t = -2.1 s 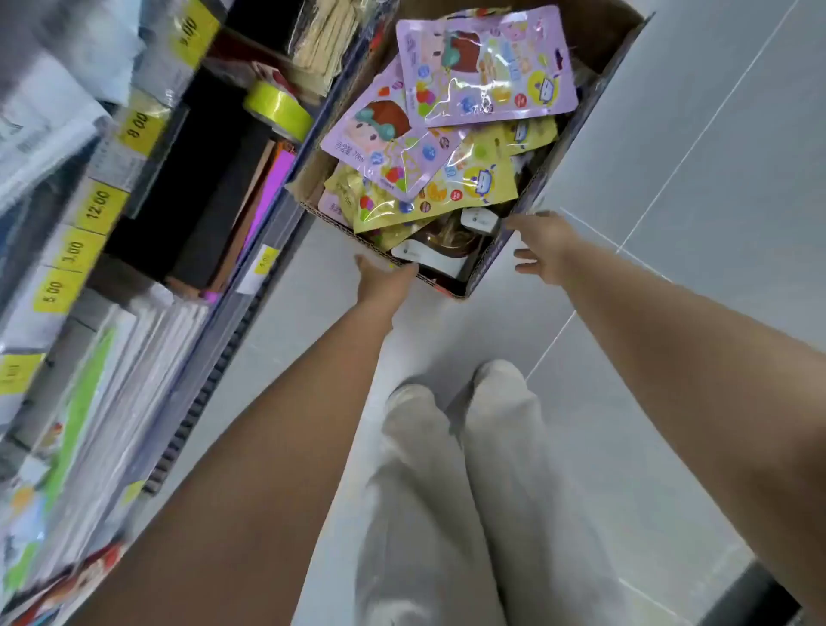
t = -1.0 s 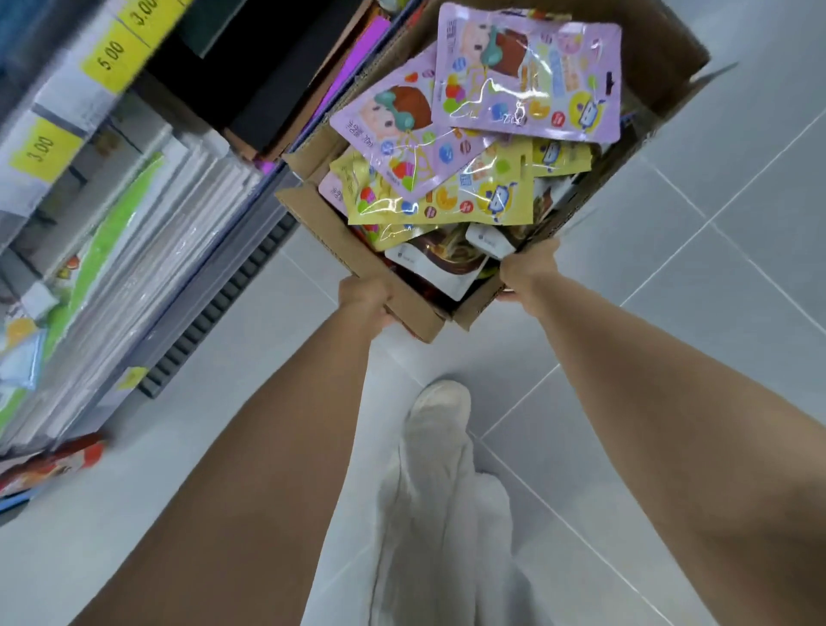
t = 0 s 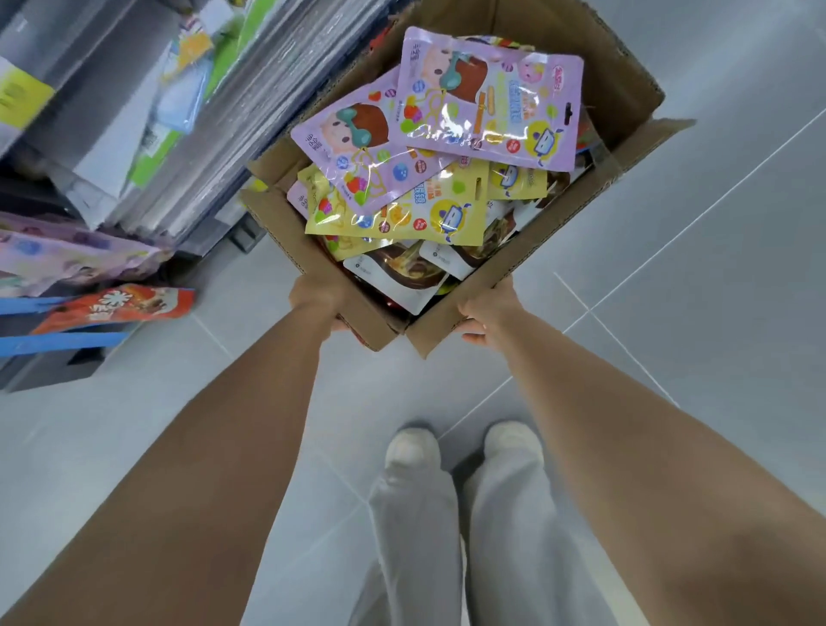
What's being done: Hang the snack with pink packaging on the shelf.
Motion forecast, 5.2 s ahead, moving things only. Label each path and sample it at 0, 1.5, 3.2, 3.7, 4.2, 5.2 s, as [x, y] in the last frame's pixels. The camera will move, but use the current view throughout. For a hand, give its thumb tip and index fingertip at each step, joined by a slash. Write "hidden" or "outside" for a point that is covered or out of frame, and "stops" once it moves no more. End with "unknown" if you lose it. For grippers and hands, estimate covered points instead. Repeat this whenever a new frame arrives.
open cardboard box: [452, 168] [416, 173] stops
pinkish-purple snack pouch: [488, 99] [449, 173] hidden hidden outside outside
pinkish-purple snack pouch: [365, 145] [337, 234] hidden hidden outside outside
left hand: [335, 293]/[340, 283] [344, 267]/[281, 167] unknown
right hand: [467, 300]/[481, 273] [474, 206]/[466, 201] unknown

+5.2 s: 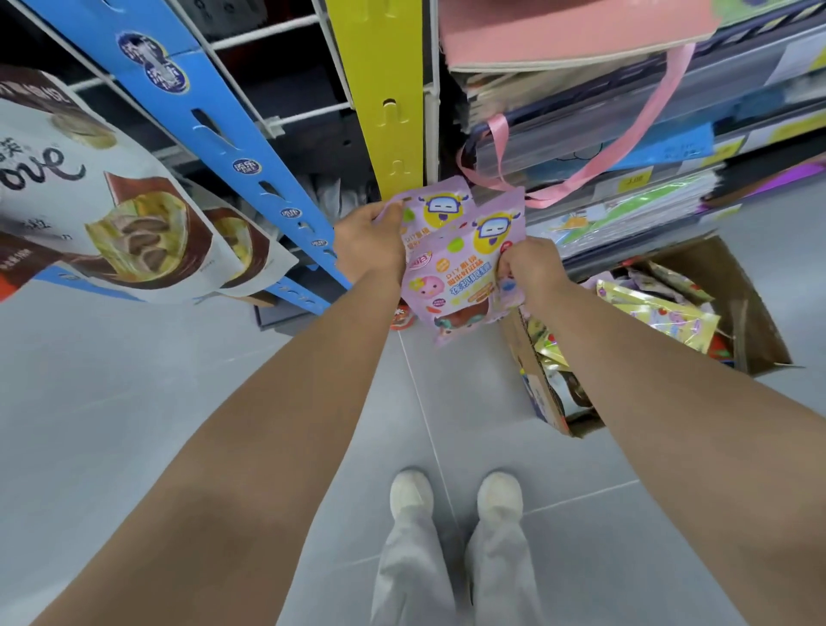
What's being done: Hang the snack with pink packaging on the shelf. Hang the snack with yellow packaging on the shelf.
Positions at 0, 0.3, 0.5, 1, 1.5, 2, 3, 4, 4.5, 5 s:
pinkish-purple snack pouch: [465, 271] [458, 273] [455, 272] [470, 274] [468, 272] [451, 259] [446, 229] [428, 240] [347, 248] [347, 248]
pinkish-purple snack pouch: [429, 226] [431, 225] [427, 225] [416, 240] hidden hidden hidden hidden [396, 281] [396, 281]
left hand: [392, 202]/[397, 206] [404, 202]/[406, 208] [407, 208]/[396, 213] [399, 226]/[401, 227] [419, 218]/[430, 231] [383, 207]/[385, 214] [394, 161]/[392, 162] [397, 234]/[350, 177] [534, 336]/[525, 282] [661, 369]/[652, 323]
right hand: [506, 269]/[505, 263] [500, 277]/[501, 270] [498, 276]/[499, 268] [514, 280]/[511, 268] [517, 281]/[517, 274] [471, 260]/[468, 272] [463, 178]/[462, 209] [461, 205]/[465, 232] [613, 301]/[587, 324] [768, 395]/[755, 398]

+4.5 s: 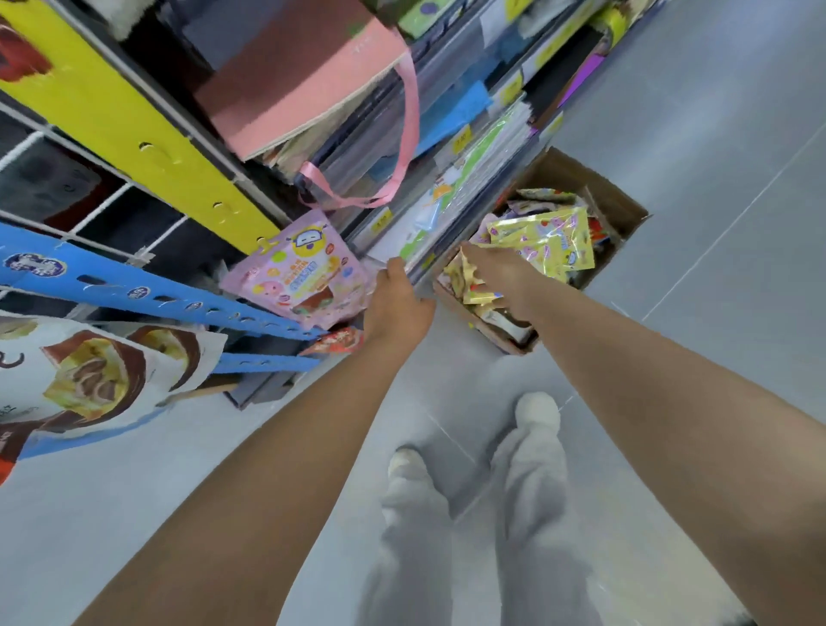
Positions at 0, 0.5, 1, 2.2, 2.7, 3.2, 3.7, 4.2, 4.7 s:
yellow snack pouch: [519, 262] [519, 262] [533, 264] [585, 270] [594, 250] [512, 247] [345, 369] [353, 329] [353, 284]
yellow snack pouch: hidden [507, 243] [491, 278] [507, 263] [504, 255] [384, 301] [230, 388] [277, 346] [272, 232]
left hand: [426, 296]/[402, 261] [546, 270]/[526, 240] [522, 282]/[504, 239] [512, 262]/[481, 236] [518, 242]/[482, 244] [408, 249]/[388, 273] [237, 340]/[255, 342] [250, 280]/[253, 265] [221, 214]/[222, 216]
right hand: [462, 244]/[461, 268] [619, 250]/[611, 256] [567, 271]/[561, 282] [579, 268]/[582, 265] [589, 245]/[587, 248] [524, 224]/[485, 234] [339, 335]/[333, 334] [355, 311]/[349, 295] [365, 270]/[361, 267]

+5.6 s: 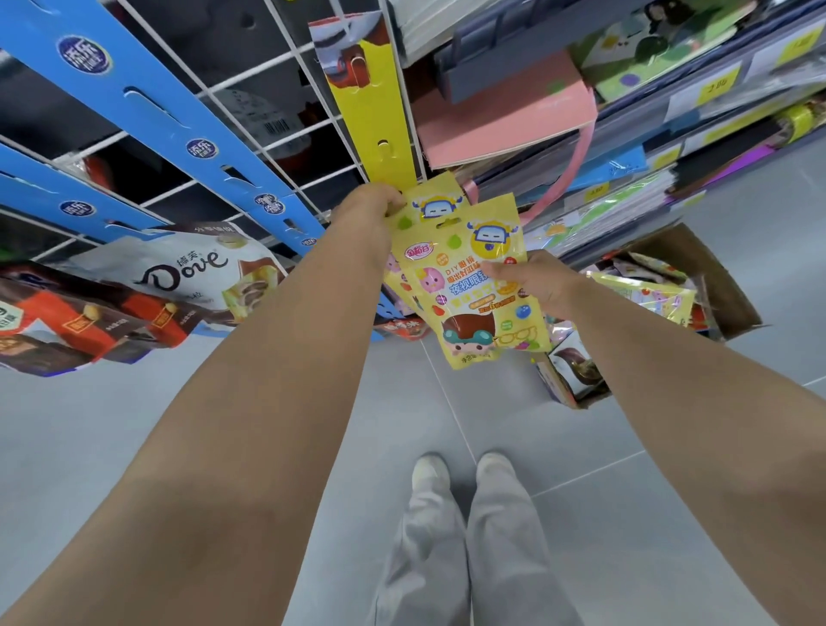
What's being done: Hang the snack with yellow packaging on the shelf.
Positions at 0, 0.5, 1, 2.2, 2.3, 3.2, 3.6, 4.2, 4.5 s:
yellow snack pouch: [471, 281] [471, 272] [443, 245] [440, 217] [436, 219] [404, 215] stops
yellow snack pouch: [426, 222] [423, 273] stops
left hand: [398, 202]/[387, 202] [398, 227]/[355, 236] [373, 177]/[382, 187] [376, 146]/[380, 158] [372, 153]/[362, 161] [383, 246]/[397, 247] [555, 296]/[563, 298] [641, 333]/[634, 314] [614, 325]/[618, 293]
right hand: [474, 267]/[476, 275] [469, 267]/[469, 269] [428, 228]/[435, 241] [466, 191]/[464, 208] [463, 188]/[462, 209] [483, 251]/[505, 249] [637, 333]/[631, 331] [766, 347]/[751, 339] [711, 338]/[698, 336]

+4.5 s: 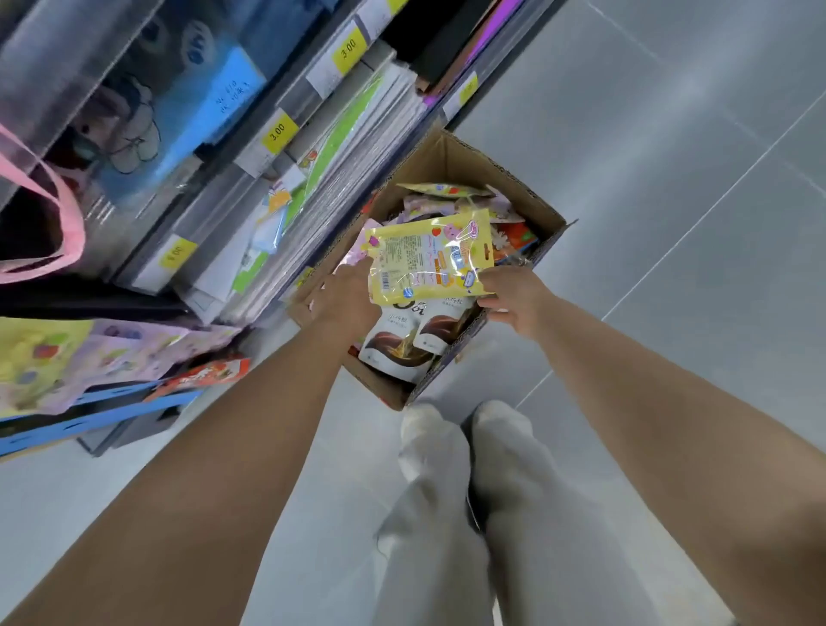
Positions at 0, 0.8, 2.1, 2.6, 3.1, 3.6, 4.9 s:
yellow snack pouch: [430, 258] [399, 231] [345, 289] [244, 283] hidden hidden hidden
light pink snack pouch: hidden [492, 207] [480, 246] [440, 299] hidden hidden outside
left hand: [371, 306]/[368, 258] [385, 259]/[383, 230] [346, 278]/[335, 266] [254, 291]/[238, 263] unknown
right hand: [481, 280]/[477, 278] [481, 222]/[459, 239] [485, 243]/[478, 264] [495, 254]/[471, 251] unknown

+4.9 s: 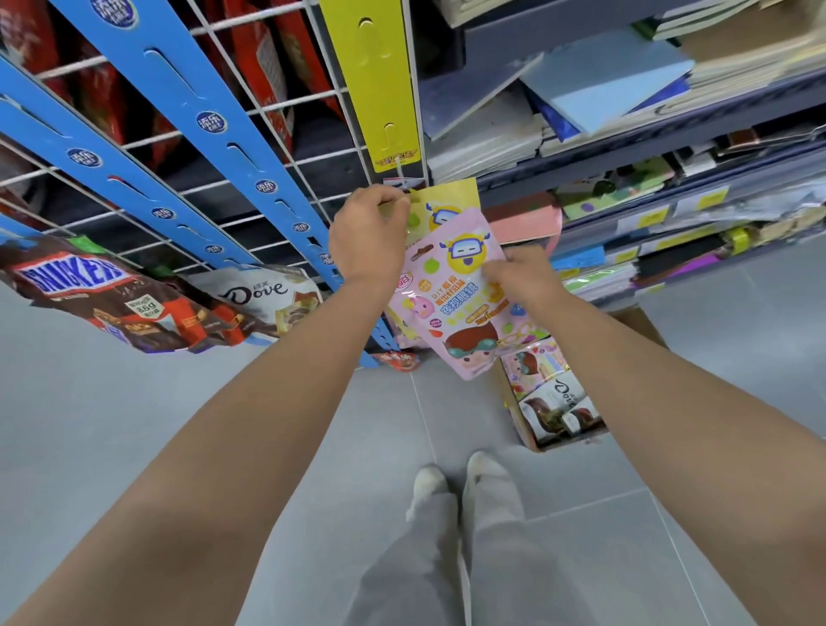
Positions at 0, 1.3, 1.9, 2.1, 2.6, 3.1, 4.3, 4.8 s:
yellow snack pouch: [436, 219] [426, 214] [378, 295] stops
light pink snack pouch: [458, 294] [454, 285] [453, 261] [444, 254] [440, 219] [439, 208] [403, 206] [403, 206]
left hand: [398, 190]/[403, 194] [388, 228]/[369, 212] [406, 207]/[411, 216] [398, 195]/[396, 202] [392, 131]/[389, 125] [382, 124]/[380, 165] [408, 211]/[413, 211] [585, 359]/[591, 360]
right hand: [487, 275]/[483, 280] [479, 269]/[478, 274] [492, 249]/[502, 248] [481, 239]/[491, 244] [484, 184]/[487, 183] [486, 167]/[485, 171] [492, 254]/[507, 242] [669, 393]/[668, 387]

